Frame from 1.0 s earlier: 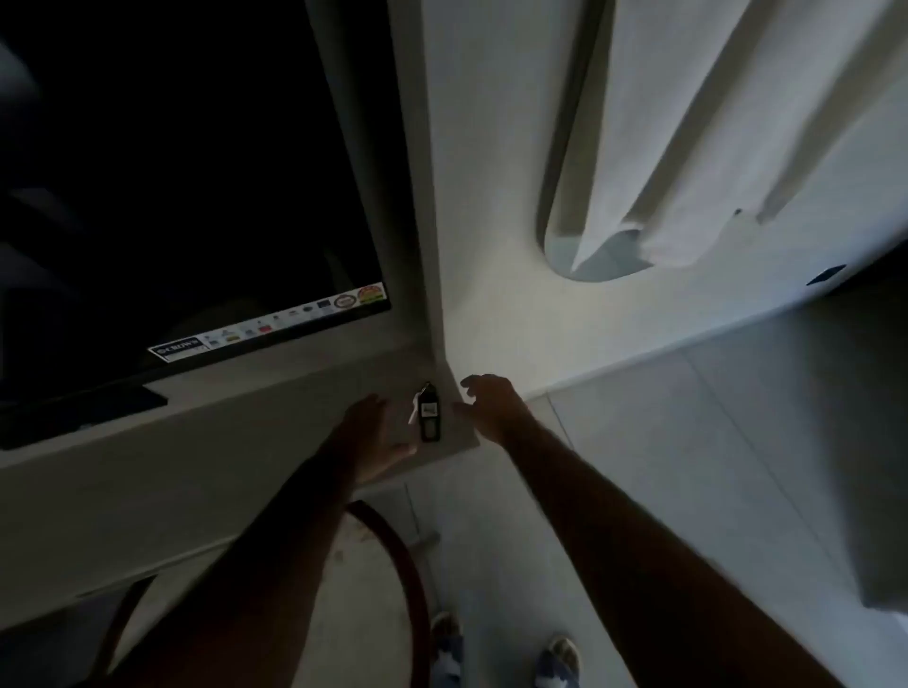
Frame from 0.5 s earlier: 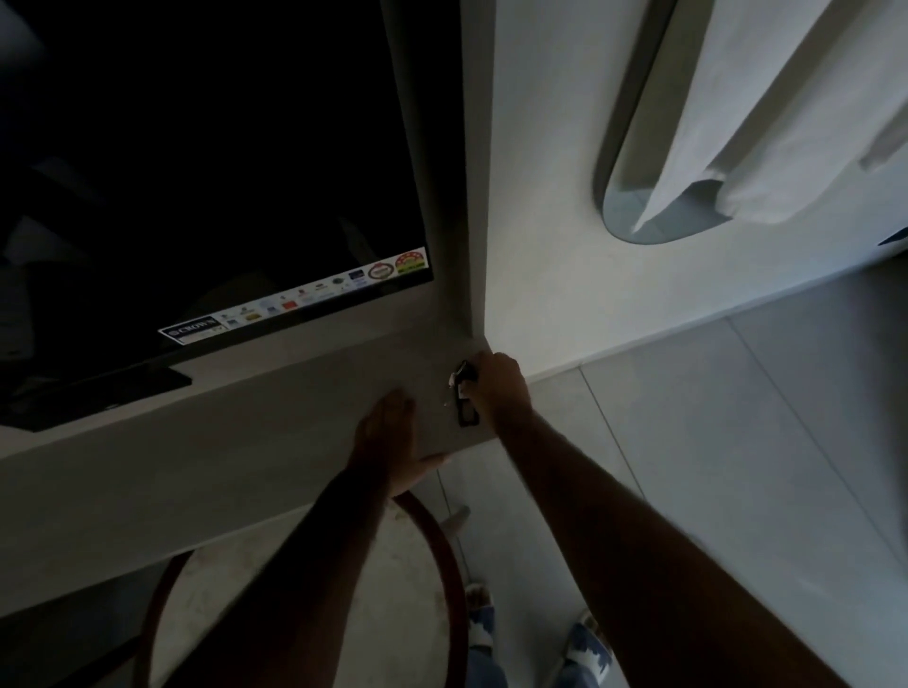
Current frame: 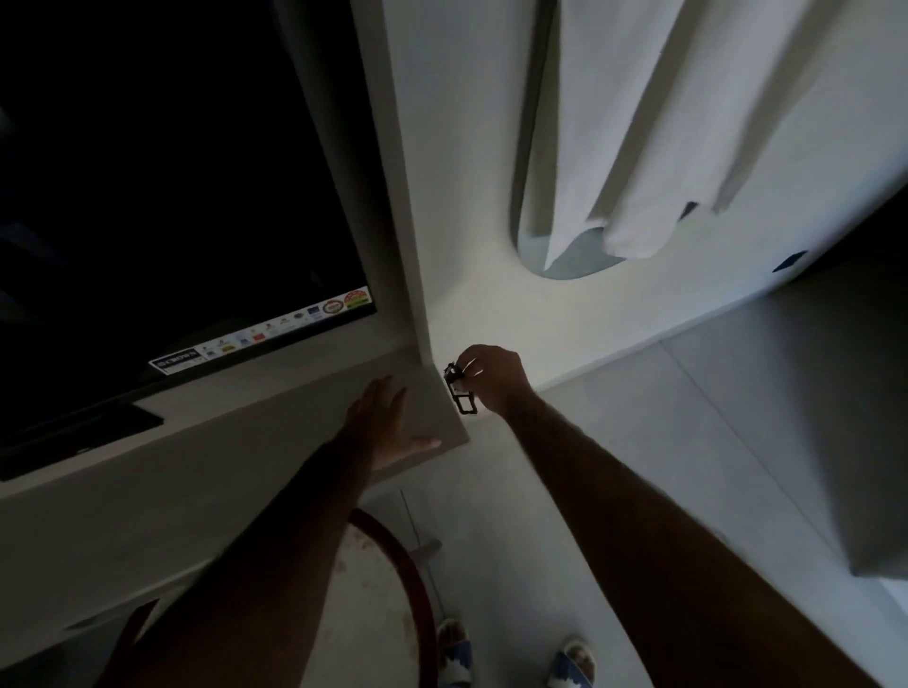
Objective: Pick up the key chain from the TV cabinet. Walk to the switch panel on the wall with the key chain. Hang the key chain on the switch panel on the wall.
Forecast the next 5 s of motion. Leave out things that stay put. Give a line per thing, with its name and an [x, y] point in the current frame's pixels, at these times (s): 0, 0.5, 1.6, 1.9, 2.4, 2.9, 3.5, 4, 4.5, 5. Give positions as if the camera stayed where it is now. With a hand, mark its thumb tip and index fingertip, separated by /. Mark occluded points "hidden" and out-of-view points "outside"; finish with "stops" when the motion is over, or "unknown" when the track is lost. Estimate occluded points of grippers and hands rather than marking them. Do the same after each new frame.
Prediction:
black key chain with keys and white label: [460, 389] [688, 285] outside outside outside outside outside outside outside outside
left hand: [438, 439]/[402, 382] [621, 341]/[575, 250] outside outside outside outside outside outside outside outside
right hand: [460, 390]/[463, 377] [677, 288]/[688, 269] outside outside outside outside outside outside outside outside

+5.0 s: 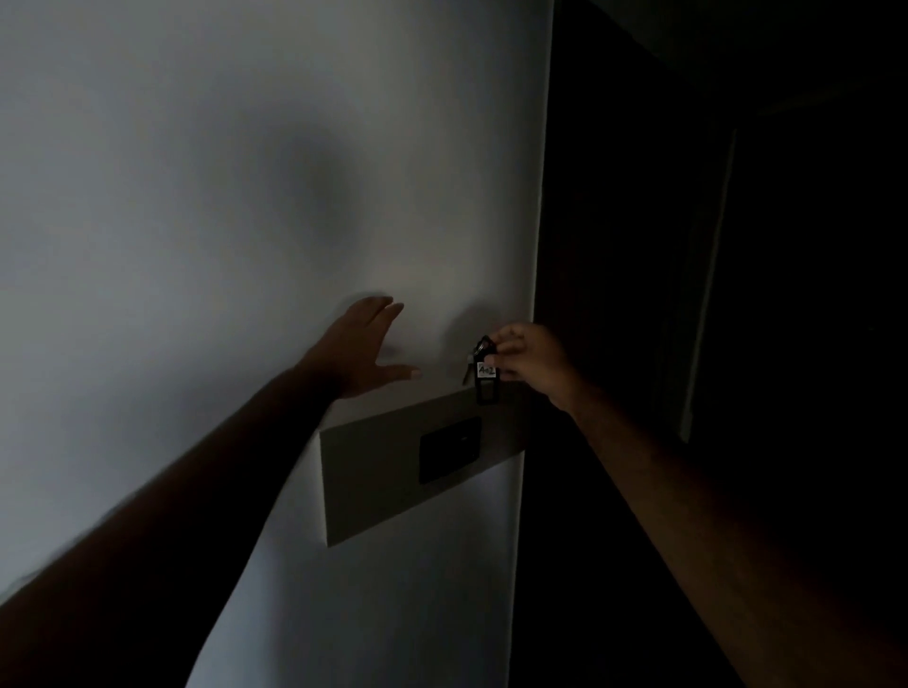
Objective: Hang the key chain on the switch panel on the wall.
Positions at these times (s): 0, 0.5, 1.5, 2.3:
black key chain with keys and white label: [485, 369] [474, 373] [474, 403] [464, 424]
left hand: [417, 372]/[394, 304] [439, 371]/[420, 308] [447, 360]/[404, 307] [450, 363]/[405, 307]
right hand: [489, 366]/[491, 346] [475, 370]/[476, 352] [474, 404]/[470, 387] [472, 420]/[461, 406]

